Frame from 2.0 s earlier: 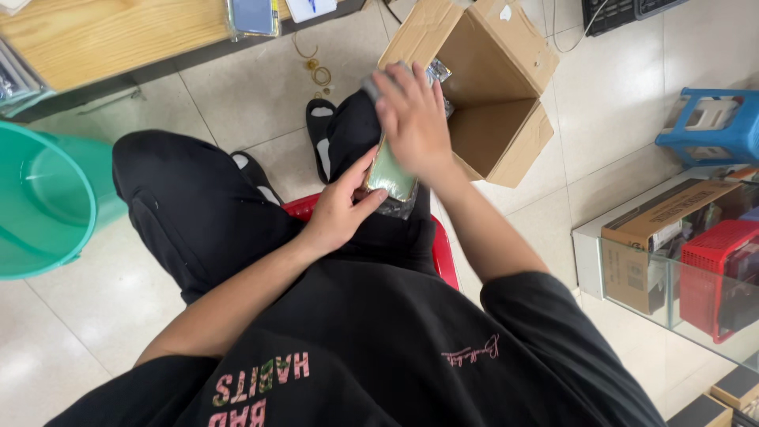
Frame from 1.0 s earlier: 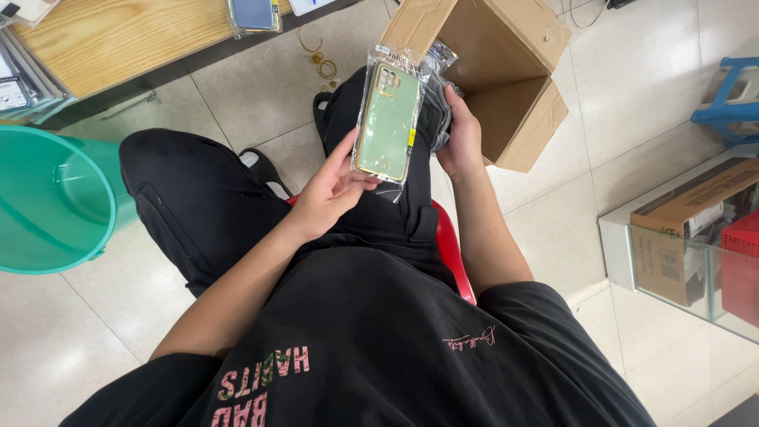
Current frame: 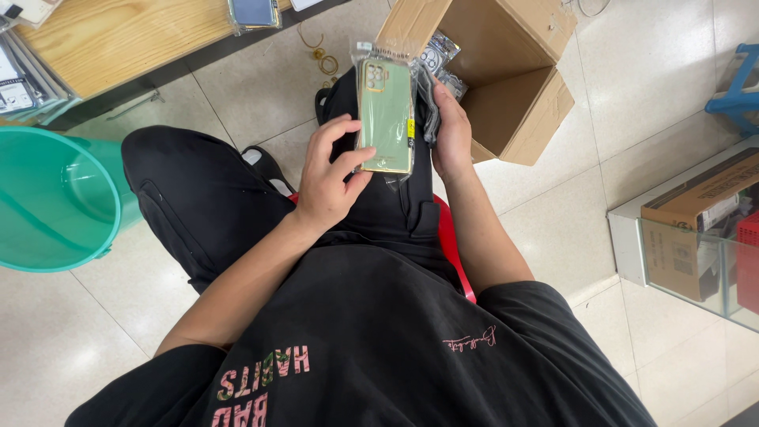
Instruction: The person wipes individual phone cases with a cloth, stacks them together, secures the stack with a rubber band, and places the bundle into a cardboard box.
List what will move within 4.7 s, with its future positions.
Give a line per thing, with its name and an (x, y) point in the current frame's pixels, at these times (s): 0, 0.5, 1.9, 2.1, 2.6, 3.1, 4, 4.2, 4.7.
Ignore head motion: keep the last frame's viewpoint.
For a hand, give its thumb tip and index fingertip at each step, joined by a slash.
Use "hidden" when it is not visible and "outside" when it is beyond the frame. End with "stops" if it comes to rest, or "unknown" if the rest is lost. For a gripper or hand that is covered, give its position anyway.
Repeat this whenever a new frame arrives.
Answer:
green phone case in clear wrapper: (385, 114) (388, 109) (363, 80) (385, 91) (375, 98) (381, 104) (357, 97) (354, 99) (422, 139)
gray cloth: (428, 107) (480, 115) (426, 153) (408, 148) (456, 124) (424, 125) (396, 134) (438, 125) (346, 158)
left hand: (368, 167)/(373, 158) (389, 163)/(407, 156) (364, 116)/(381, 99) (388, 136)/(402, 121) (373, 157)/(400, 134) (387, 162)/(402, 140) (358, 146)/(353, 139) (352, 148)/(341, 142) (366, 188)/(351, 203)
right hand: (439, 95)/(428, 81) (511, 124)/(492, 101) (460, 137)/(415, 138) (418, 132)/(421, 113) (479, 112)/(465, 107) (401, 133)/(413, 110) (379, 139)/(396, 110) (454, 114)/(452, 94) (347, 180)/(344, 143)

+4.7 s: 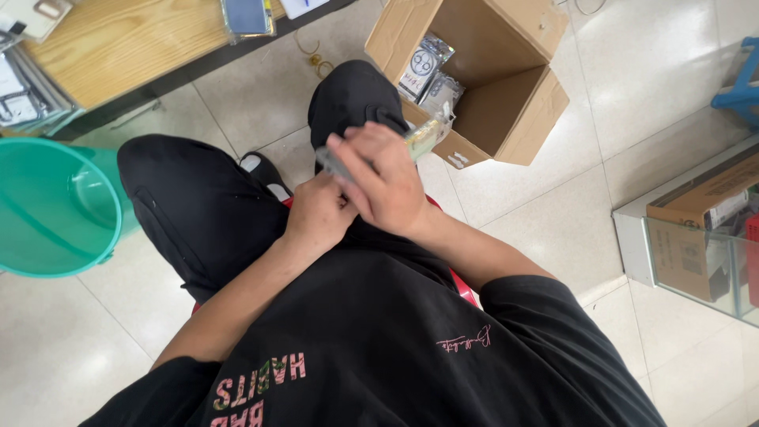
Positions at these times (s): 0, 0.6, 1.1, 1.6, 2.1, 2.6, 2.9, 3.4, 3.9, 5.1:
green phone case in clear wrapper: (415, 142) (381, 176) (359, 168) (360, 163) (367, 190) (349, 218) (269, 201) (223, 208) (179, 180) (299, 255)
gray cloth: (336, 163) (387, 138) (431, 120) (390, 96) (393, 99) (363, 160) (392, 126) (270, 212) (241, 247) hidden
left hand: (361, 192)/(346, 208) (367, 194)/(360, 188) (343, 203)/(339, 195) (359, 158)/(346, 145) (373, 173)/(376, 169) (353, 209)/(338, 221) (254, 188)/(253, 171) (201, 200)/(195, 201) (181, 221)/(169, 165) (301, 260)/(298, 213)
right hand: (337, 184)/(333, 148) (384, 141)/(401, 152) (482, 99)/(432, 79) (387, 94)/(391, 97) (415, 84)/(393, 67) (343, 167)/(346, 174) (443, 100)/(386, 88) (263, 221)/(252, 173) (260, 295)/(236, 229) (256, 216)/(228, 157)

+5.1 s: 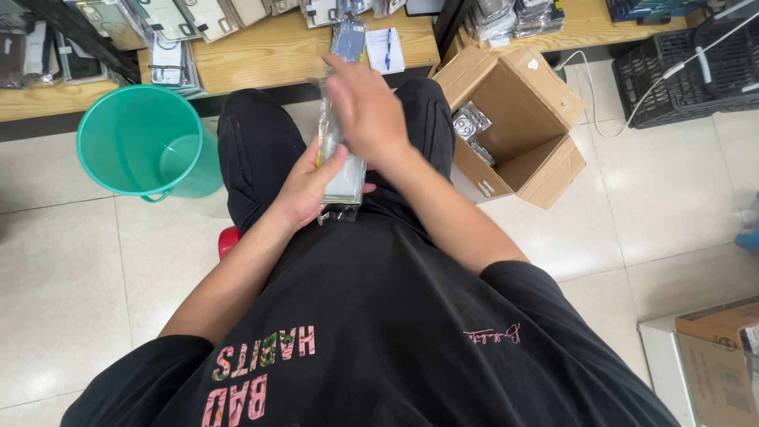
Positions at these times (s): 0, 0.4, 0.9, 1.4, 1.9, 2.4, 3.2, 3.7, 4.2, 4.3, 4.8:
green phone case in clear wrapper: (343, 160) (341, 167) (319, 180) (323, 181) (329, 173) (284, 154) (280, 42) (338, 75) (349, 55) stops
gray cloth: hidden (385, 97) (348, 133) (321, 132) (335, 153) (350, 144) (317, 104) (326, 169) (313, 204) (316, 184) (300, 78)
left hand: (346, 155)/(352, 132) (351, 157)/(349, 158) (322, 182)/(311, 181) (318, 155)/(300, 133) (324, 160)/(322, 173) (248, 138)/(256, 153) (307, 28)/(279, 39) (352, 58)/(336, 59) (350, 33)/(335, 38) (352, 36)/(329, 35) (311, 45)/(314, 53)
right hand: (334, 87)/(327, 58) (415, 60)/(367, 68) (373, 89)/(336, 103) (314, 123)/(329, 106) (323, 118)/(339, 133) (354, 92)/(366, 130) (314, 101)/(323, 88) (327, 158)/(326, 152) (316, 175)/(323, 175) (315, 151)/(321, 155) (310, 87)/(319, 82)

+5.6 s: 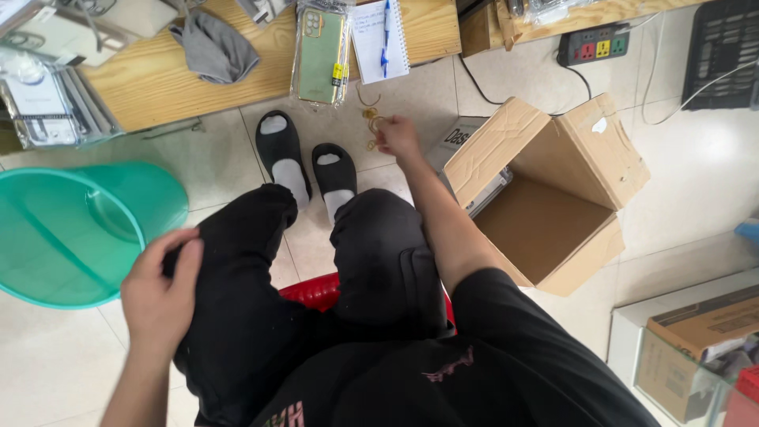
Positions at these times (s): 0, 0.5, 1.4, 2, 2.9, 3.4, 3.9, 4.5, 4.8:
yellow rubber band: (374, 145) (375, 144) (319, 211) (291, 164) (260, 193) (289, 210) (401, 156) (328, 179) (325, 175)
left hand: (195, 251)/(196, 239) (175, 243)/(186, 244) (282, 218)/(264, 188) (287, 175)/(283, 164) (230, 175)/(227, 170) (274, 202)/(264, 175) (360, 92)/(364, 94) (348, 77)/(290, 60) (357, 72)/(294, 67)
right hand: (375, 123)/(378, 128) (367, 160)/(367, 150) (324, 212)/(319, 224) (308, 164)/(307, 177) (281, 184)/(282, 191) (360, 193)/(345, 205) (390, 159)/(385, 103) (299, 196)/(289, 161) (300, 185)/(285, 157)

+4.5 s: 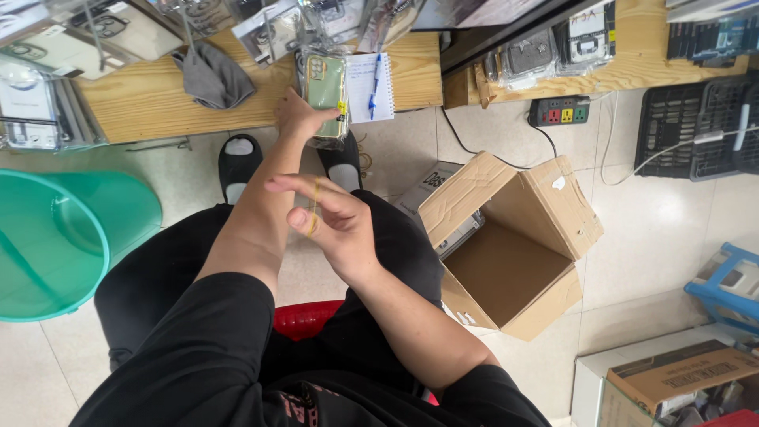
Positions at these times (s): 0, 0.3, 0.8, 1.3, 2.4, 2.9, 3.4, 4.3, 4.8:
green phone case in clear wrapper: (325, 93) (331, 91) (324, 109) (305, 154) (266, 363) (261, 418) outside outside (222, 390)
stack of wrapped phone cases: (324, 93) (328, 92) (318, 107) (318, 152) (274, 406) (290, 416) outside outside (243, 378)
yellow rubber band: (315, 206) (314, 203) (321, 202) (381, 162) hidden outside outside outside outside
left hand: (343, 113)/(290, 92) (352, 110)/(293, 99) (342, 126)/(303, 119) (328, 176)/(305, 164) (252, 341)/(282, 316) (254, 392)/(291, 382) outside (292, 425)/(329, 412) (155, 361)/(230, 308)
right hand: (287, 219)/(281, 186) (289, 209)/(278, 182) (298, 200)/(283, 178) (374, 160)/(381, 129) outside outside outside outside outside/(377, 355)

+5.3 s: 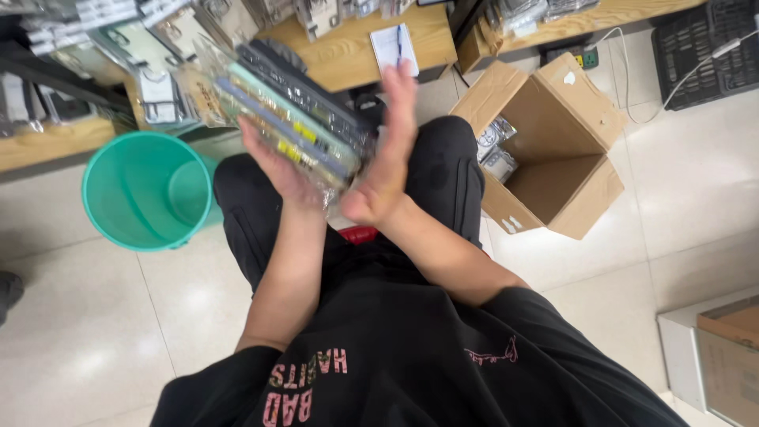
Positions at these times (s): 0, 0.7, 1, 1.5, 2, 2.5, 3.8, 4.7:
green phone case in clear wrapper: (282, 142) (314, 226) (330, 231) (301, 194) (307, 200) (296, 201) (302, 207) (306, 205)
stack of wrapped phone cases: (294, 120) (340, 216) (351, 225) (321, 180) (322, 186) (317, 186) (324, 193) (329, 189)
yellow rubber band: hidden hidden hidden (389, 159) (381, 171) (375, 177) (376, 203) (369, 205)
left hand: (246, 124)/(281, 86) (309, 195)/(380, 174) (326, 191)/(376, 198) (281, 162)/(334, 125) (288, 172)/(333, 161) (271, 165)/(320, 166) (292, 179)/(327, 171) (295, 169)/(331, 164)
right hand: (356, 218)/(391, 97) (484, 90)/(343, 71) (365, 143)/(311, 166) (348, 176)/(347, 143) (346, 166)/(339, 166) (334, 177)/(332, 169) (336, 197)/(313, 190) (319, 205)/(311, 191)

